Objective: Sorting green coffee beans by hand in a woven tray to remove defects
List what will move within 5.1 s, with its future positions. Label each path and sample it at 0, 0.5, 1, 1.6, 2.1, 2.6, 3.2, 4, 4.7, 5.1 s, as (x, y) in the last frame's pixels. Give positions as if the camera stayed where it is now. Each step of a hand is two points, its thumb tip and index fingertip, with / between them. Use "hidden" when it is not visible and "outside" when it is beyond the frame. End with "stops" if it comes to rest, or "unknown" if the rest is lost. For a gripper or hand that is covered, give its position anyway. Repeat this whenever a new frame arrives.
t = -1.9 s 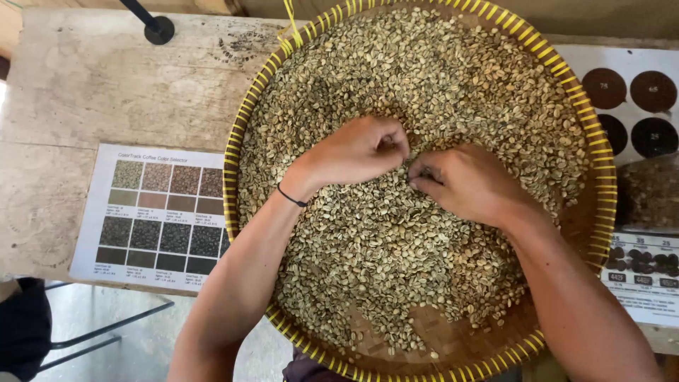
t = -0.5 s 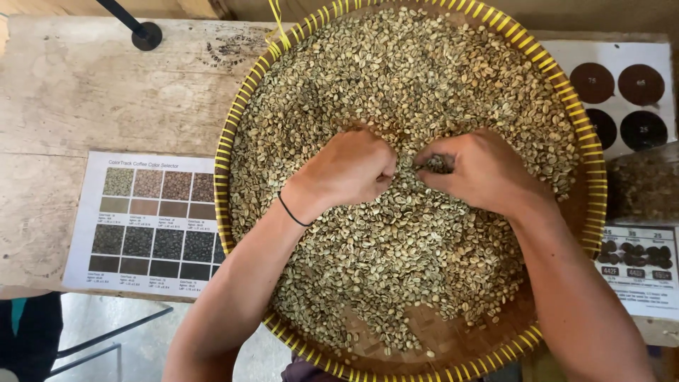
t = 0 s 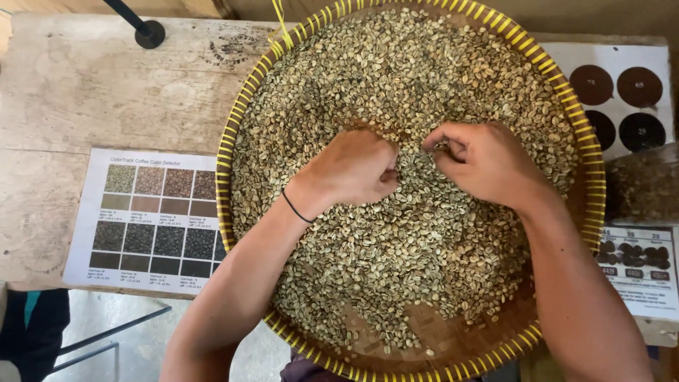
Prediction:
handful of defective coffee beans: hidden hidden hidden hidden hidden (462, 152) (494, 180) outside hidden hidden
left hand: (390, 183)/(386, 181) (394, 113)/(392, 139) (378, 113)/(385, 130) (383, 154)/(386, 145) (387, 122)/(394, 138) (478, 120)/(480, 127) (510, 202)/(575, 123) (460, 266)/(492, 234) (451, 315)/(501, 282) (461, 272)/(486, 227)
right hand: (437, 162)/(430, 154) (435, 158)/(424, 155) (413, 157)/(404, 156) (437, 130)/(422, 138) (432, 117)/(428, 135) (437, 109)/(414, 119) (465, 149)/(466, 166) outside outside (523, 223)/(509, 179)

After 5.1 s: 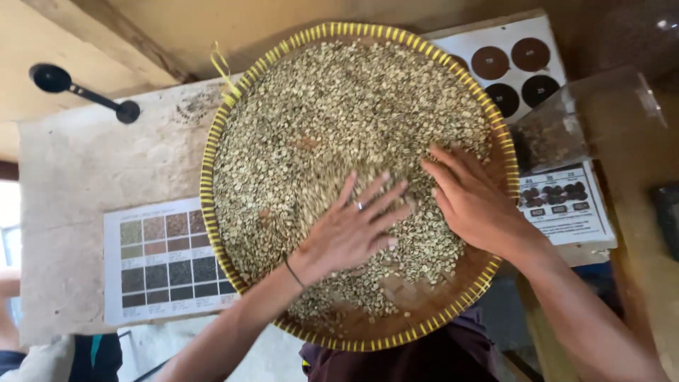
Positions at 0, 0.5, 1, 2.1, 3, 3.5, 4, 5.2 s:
left hand: (401, 242)/(415, 202) (333, 209)/(339, 170) (316, 195)/(309, 159) (340, 230)/(373, 211) (305, 247)/(277, 209) (403, 245)/(396, 196) (388, 265)/(401, 245) (341, 175)/(354, 170)
right hand: (438, 192)/(422, 161) (401, 232)/(410, 179) (352, 186)/(362, 137) (375, 166)/(354, 142) (419, 231)/(392, 215) (419, 218)/(405, 196) (377, 198)/(356, 187) (387, 168)/(385, 169)

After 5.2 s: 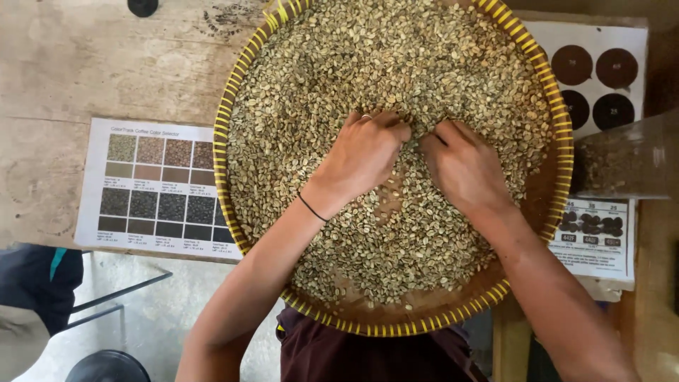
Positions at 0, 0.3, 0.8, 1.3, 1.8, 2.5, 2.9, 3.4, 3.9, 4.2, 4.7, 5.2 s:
left hand: (388, 150)/(404, 147) (406, 156)/(411, 152) (384, 140)/(387, 137) (397, 172)/(404, 169) (405, 174)/(408, 173) (411, 144)/(419, 135) (384, 121)/(400, 144) (400, 173)/(409, 166) (390, 163)/(393, 163) (388, 190)/(390, 182) (385, 151)/(391, 162) (376, 140)/(380, 149)
right hand: (431, 155)/(429, 155) (435, 154)/(438, 147) (419, 158)/(417, 154) (431, 160)/(424, 158) (443, 153)/(439, 148) (435, 150)/(430, 137) (429, 161)/(420, 156) (430, 161)/(430, 157) (419, 169)/(409, 163) (404, 175)/(403, 164) (431, 166)/(423, 160) (412, 176)/(409, 173)

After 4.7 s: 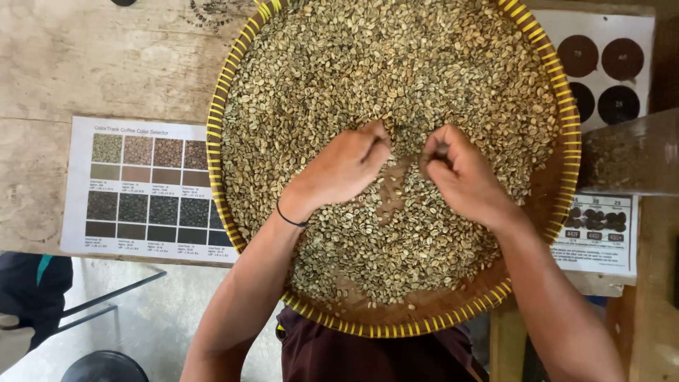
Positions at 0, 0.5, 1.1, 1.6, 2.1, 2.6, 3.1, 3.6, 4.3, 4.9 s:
left hand: (385, 149)/(391, 160) (376, 138)/(379, 146) (394, 136)/(400, 131) (384, 112)/(387, 118) (333, 71)/(338, 79) (349, 101)/(365, 105) (366, 152)/(374, 144) (367, 159)/(371, 157) (372, 152)/(374, 157) (342, 102)/(357, 114)
right hand: (432, 164)/(424, 158) (413, 174)/(409, 171) (440, 157)/(433, 149) (440, 130)/(427, 110) (391, 190)/(372, 178) (407, 155)/(394, 141) (414, 164)/(412, 156) (419, 147)/(400, 129) (425, 141)/(414, 129) (389, 181)/(378, 175)

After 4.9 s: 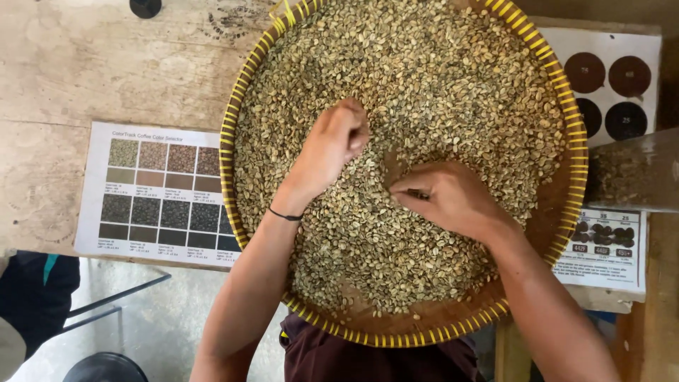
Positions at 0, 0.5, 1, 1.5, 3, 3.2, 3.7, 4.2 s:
left hand: (355, 115)/(368, 127) (329, 88)/(331, 96) (315, 94)/(337, 86) (336, 103)/(357, 108) (374, 135)/(373, 130) (378, 144)/(378, 136) (374, 149)/(373, 141) (391, 179)/(379, 163)
right hand: (399, 193)/(389, 186) (401, 82)/(413, 67) (366, 224)/(356, 215) (437, 196)/(426, 168) (436, 147)/(427, 141) (431, 159)/(427, 153) (396, 191)/(403, 175) (430, 167)/(426, 157)

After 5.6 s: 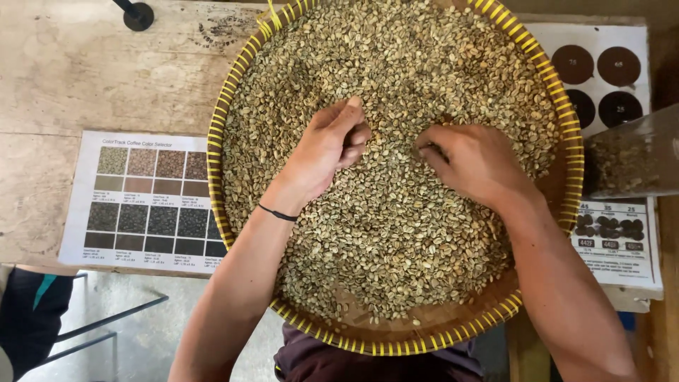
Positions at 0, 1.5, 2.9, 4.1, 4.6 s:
left hand: (356, 104)/(366, 122) (369, 152)/(375, 154) (383, 160)/(380, 157) (373, 153)/(374, 162) (444, 230)/(421, 197)
right hand: (427, 154)/(418, 148) (432, 150)/(425, 145) (420, 169)/(416, 155) (445, 180)/(450, 171) (430, 152)/(435, 153)

